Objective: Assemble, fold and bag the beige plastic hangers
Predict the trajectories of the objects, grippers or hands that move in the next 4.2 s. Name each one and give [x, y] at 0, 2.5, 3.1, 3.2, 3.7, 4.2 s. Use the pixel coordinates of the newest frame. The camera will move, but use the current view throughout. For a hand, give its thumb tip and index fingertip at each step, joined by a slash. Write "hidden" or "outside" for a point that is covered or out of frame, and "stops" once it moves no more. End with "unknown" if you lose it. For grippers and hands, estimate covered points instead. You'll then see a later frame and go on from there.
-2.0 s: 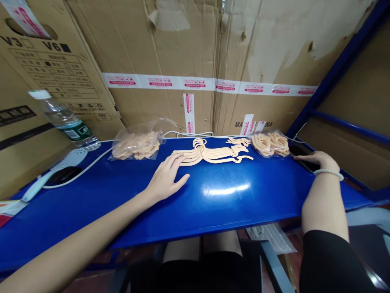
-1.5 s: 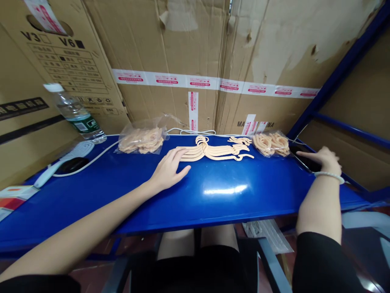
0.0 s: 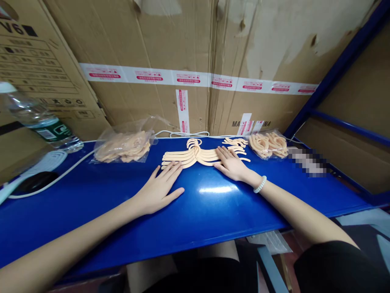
small beige hanger end piece: hidden hidden [231, 141] [231, 140] [193, 163] [170, 160]
left hand: [182, 188]/[184, 166] [165, 240]/[184, 234] [186, 200]/[196, 198] [186, 201]/[195, 198] [187, 181]/[189, 166] [180, 166]/[173, 172]
right hand: [213, 164]/[214, 150] [246, 141]/[242, 139] [239, 146]/[229, 143] [240, 145]/[231, 143] [208, 174]/[197, 158] [213, 167]/[202, 158]

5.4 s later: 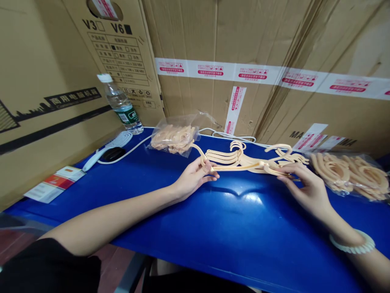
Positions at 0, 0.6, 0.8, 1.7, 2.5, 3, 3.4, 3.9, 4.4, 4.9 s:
beige plastic hanger: [259, 165] [261, 170] [258, 169] [258, 153] [246, 183] [244, 172] [244, 182] [243, 177] stops
small beige hanger end piece: [201, 155] [202, 155] [199, 154] [188, 160] [193, 177] [193, 170] [190, 181] [190, 176] stops
left hand: [215, 163]/[210, 167] [216, 164]/[209, 169] [214, 163]/[207, 167] [208, 162]/[204, 167] [231, 232]/[236, 200] [230, 220]/[234, 187] [232, 244]/[236, 203] [230, 226]/[234, 195] [228, 232]/[243, 215] [228, 233]/[244, 221]
right hand: [279, 176]/[277, 172] [280, 177]/[278, 174] [278, 180]/[276, 177] [277, 180]/[274, 176] [259, 201]/[255, 176] [251, 187]/[249, 167] [262, 194]/[259, 196] [261, 189]/[258, 188] [298, 167]/[291, 165] [312, 174]/[299, 169]

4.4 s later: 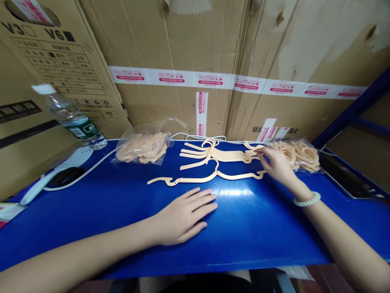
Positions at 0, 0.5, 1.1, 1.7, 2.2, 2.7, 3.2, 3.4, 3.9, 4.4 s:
beige plastic hanger: [211, 156] [211, 156] [211, 156] [211, 156] [211, 156] [211, 156] [214, 155] [214, 152] [225, 156] [227, 158]
small beige hanger end piece: hidden [261, 149] [259, 148] [260, 147] [201, 183] [188, 179] [172, 172] [165, 158] [165, 154] [168, 155]
left hand: [205, 225]/[217, 206] [204, 226]/[218, 211] [205, 224]/[217, 210] [205, 224]/[218, 210] [207, 195]/[209, 183] [202, 184]/[197, 191] [195, 177]/[192, 177] [187, 168]/[183, 168] [180, 158]/[175, 162] [181, 162]/[175, 164]
right hand: [258, 155]/[253, 154] [271, 159]/[263, 156] [270, 153]/[262, 153] [267, 148]/[266, 147] [215, 192]/[217, 190] [232, 172]/[228, 170] [239, 163]/[239, 163] [241, 162]/[243, 161] [246, 162]/[245, 160] [248, 162]/[247, 160]

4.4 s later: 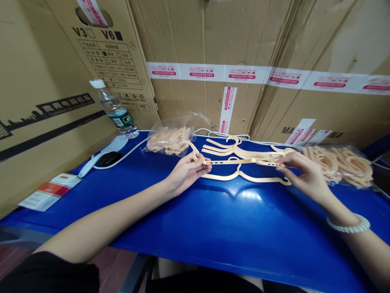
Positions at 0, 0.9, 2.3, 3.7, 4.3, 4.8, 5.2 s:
beige plastic hanger: [253, 160] [249, 160] [245, 154] [241, 176] stops
small beige hanger end piece: [194, 151] [188, 155] [185, 170] [184, 173] [186, 167] stops
left hand: [207, 158]/[201, 160] [208, 163]/[198, 163] [227, 230]/[244, 228] [227, 225]/[231, 202] [226, 224]/[231, 201] stops
right hand: [278, 167]/[277, 165] [275, 172]/[275, 170] [274, 180]/[277, 177] [273, 186]/[270, 181] [273, 184]/[271, 181] [293, 178]/[291, 172] [291, 183]/[287, 176]

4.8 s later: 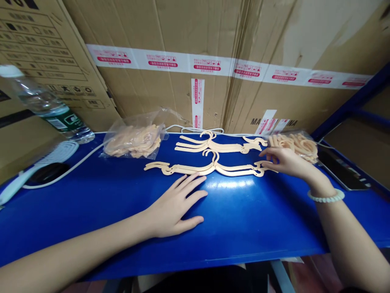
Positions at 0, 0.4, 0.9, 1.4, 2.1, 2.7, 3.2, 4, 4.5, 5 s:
small beige hanger end piece: hidden hidden hidden hidden hidden [258, 141] [259, 141] [265, 140] [194, 165] [185, 170]
right hand: [261, 163]/[260, 159] [260, 168]/[257, 163] [262, 164]/[259, 162] [262, 162]/[259, 162] [261, 162]/[259, 161] [272, 150]/[268, 147] [271, 152]/[263, 144] [276, 147]/[266, 142] [224, 191]/[210, 176] [223, 183]/[209, 168]

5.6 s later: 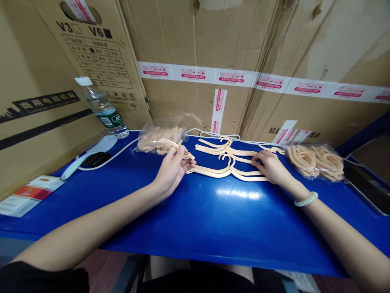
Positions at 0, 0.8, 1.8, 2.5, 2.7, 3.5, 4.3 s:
beige plastic hanger: [227, 151] [243, 151] [242, 159] [235, 152] [235, 148] [231, 178] [233, 175]
small beige hanger end piece: [177, 148] [177, 144] [185, 152] [174, 151] [172, 153] [176, 173] [181, 167]
left hand: [186, 144]/[185, 152] [194, 150]/[187, 153] [197, 160]/[190, 161] [195, 157]/[185, 159] [195, 155]/[185, 157] [218, 217]/[226, 205] [217, 220]/[223, 196]
right hand: [253, 161]/[252, 163] [266, 165]/[265, 162] [265, 169]/[262, 167] [261, 171]/[259, 170] [261, 170]/[260, 167] [263, 183]/[265, 182] [271, 167]/[269, 161]

